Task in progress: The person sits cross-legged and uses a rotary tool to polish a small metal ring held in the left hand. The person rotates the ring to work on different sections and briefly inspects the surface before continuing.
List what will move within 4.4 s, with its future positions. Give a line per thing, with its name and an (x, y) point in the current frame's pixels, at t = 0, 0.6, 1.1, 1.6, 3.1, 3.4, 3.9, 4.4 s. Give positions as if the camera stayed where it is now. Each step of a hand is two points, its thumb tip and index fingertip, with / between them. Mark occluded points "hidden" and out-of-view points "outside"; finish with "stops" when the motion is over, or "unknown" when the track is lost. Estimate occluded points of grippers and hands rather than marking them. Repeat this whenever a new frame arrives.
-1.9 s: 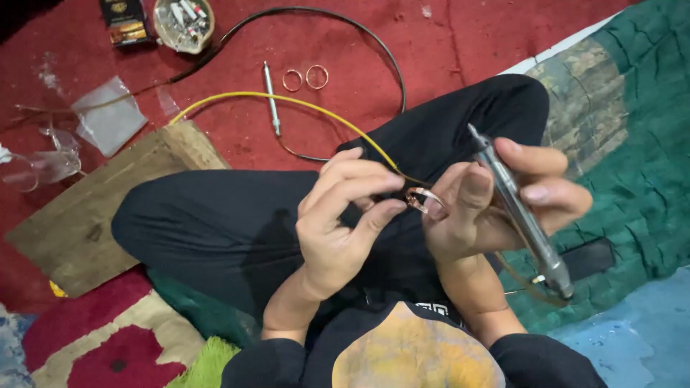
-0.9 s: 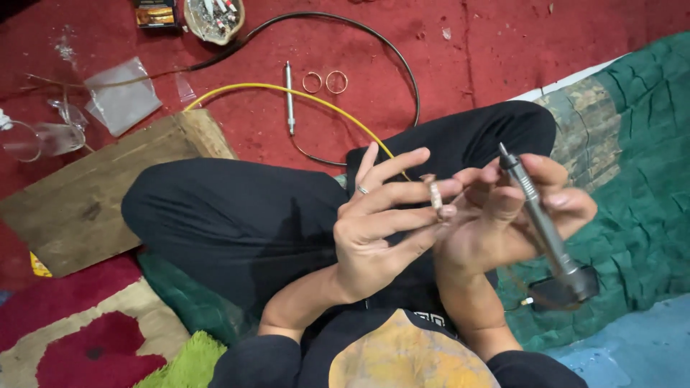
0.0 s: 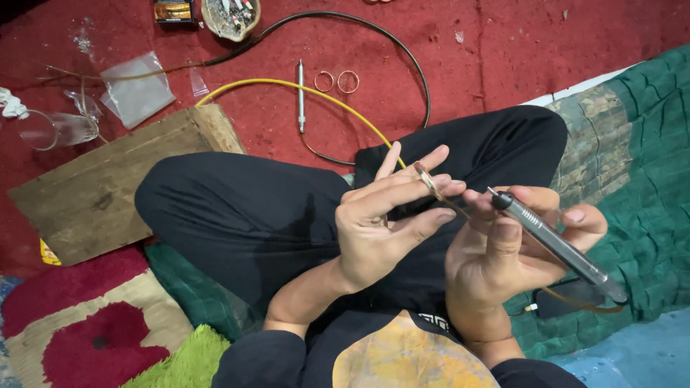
copper-colored metal ring: (428, 181) (421, 179) (420, 185) (419, 184) (414, 184) stops
silver rotary tool with yellow cable: (557, 246) (545, 271) (523, 295) (522, 291) (504, 282) stops
left hand: (451, 214)/(447, 191) (441, 203)/(443, 200) (437, 209)/(438, 213) (436, 206)/(437, 205) (433, 205)/(434, 206) stops
right hand: (511, 220)/(565, 219) (479, 228)/(563, 234) (452, 246)/(542, 264) (452, 236)/(539, 255) (443, 235)/(527, 253) (443, 236)/(528, 252) (443, 240)/(523, 253) (440, 234)/(522, 252)

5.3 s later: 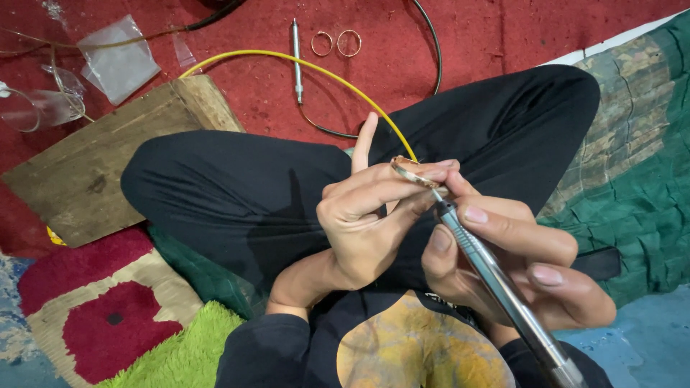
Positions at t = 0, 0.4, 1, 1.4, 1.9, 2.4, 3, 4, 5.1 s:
right hand: (442, 230)/(542, 267) (441, 227)/(541, 266) (456, 212)/(542, 243) (446, 227)/(542, 263) (449, 227)/(548, 265) (445, 225)/(543, 263) (452, 224)/(552, 254) (449, 224)/(543, 253) (443, 231)/(541, 252)

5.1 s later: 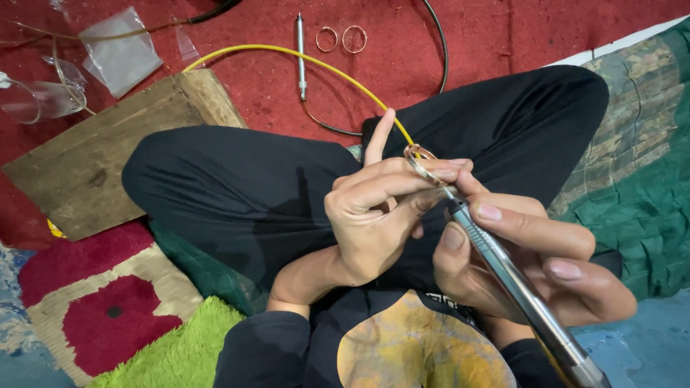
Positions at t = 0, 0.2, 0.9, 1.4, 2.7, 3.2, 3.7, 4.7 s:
copper-colored metal ring: (425, 165) (425, 163) (426, 160) (430, 159) (437, 159) stops
right hand: (452, 231)/(555, 255) (452, 229)/(554, 255) (451, 226)/(556, 265) (452, 224)/(556, 269) (452, 229)/(558, 265) (453, 225)/(555, 259) (455, 217)/(556, 251) (457, 218)/(560, 251)

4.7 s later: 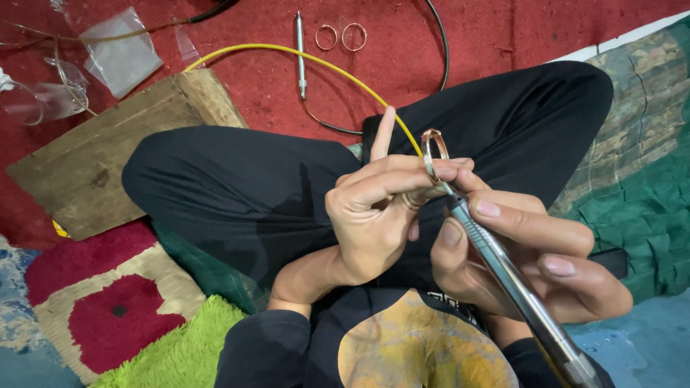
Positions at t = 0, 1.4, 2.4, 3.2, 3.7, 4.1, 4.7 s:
copper-colored metal ring: (436, 156) (434, 156) (432, 154) (424, 161) (422, 161) stops
silver rotary tool with yellow cable: (517, 285) (518, 283) (513, 282) (509, 281) (504, 281) stops
right hand: (455, 218)/(559, 251) (457, 210)/(553, 233) (455, 217)/(551, 243) (447, 219)/(545, 259) stops

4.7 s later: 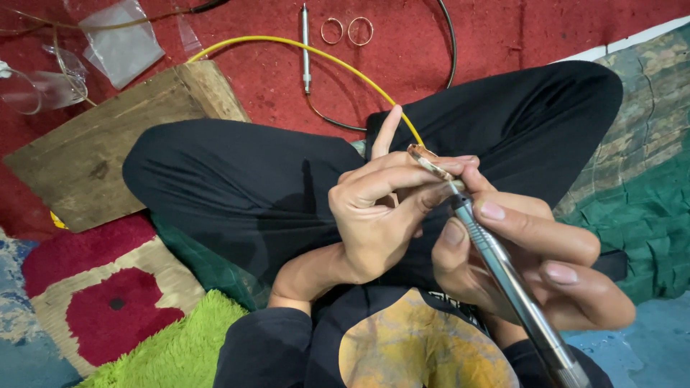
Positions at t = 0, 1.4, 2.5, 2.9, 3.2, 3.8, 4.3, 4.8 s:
copper-colored metal ring: (429, 163) (440, 152) (447, 157) (436, 159) (433, 159) (435, 152) stops
silver rotary tool with yellow cable: (515, 287) (515, 288) (619, 235) (617, 243) (603, 263) (553, 297) (559, 298) (551, 281)
left hand: (448, 187)/(447, 187) (445, 186)/(457, 185) (468, 195)/(468, 165) (458, 196)/(460, 162) (457, 193)/(461, 159) (444, 180)/(448, 156) (447, 179)/(446, 177) (462, 185)/(463, 155)
right hand: (458, 219)/(556, 267) (458, 222)/(554, 263) (561, 192)/(626, 207) (570, 206)/(618, 215) (550, 219)/(603, 228) (481, 235)/(574, 266) (490, 240)/(574, 261) (499, 220)/(576, 249)

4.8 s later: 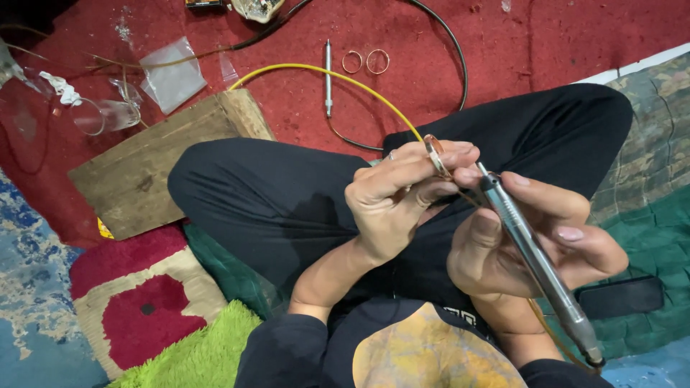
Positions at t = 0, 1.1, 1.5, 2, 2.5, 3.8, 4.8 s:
copper-colored metal ring: (437, 156) (426, 160) (423, 158) (424, 162) (424, 160) (429, 160) (432, 158)
silver rotary tool with yellow cable: (538, 265) (537, 281) (530, 279) stops
left hand: (460, 185)/(461, 158) (449, 191)/(454, 178) (445, 190)/(455, 170) (445, 192)/(454, 174) (446, 188)/(456, 170) (452, 191)/(461, 176) (451, 187)/(462, 176)
right hand: (491, 212)/(559, 235) (467, 229)/(546, 248) (461, 228)/(533, 243) (461, 227)/(534, 243) (459, 227)/(532, 243) (462, 235)/(532, 253) (464, 234)/(536, 250)

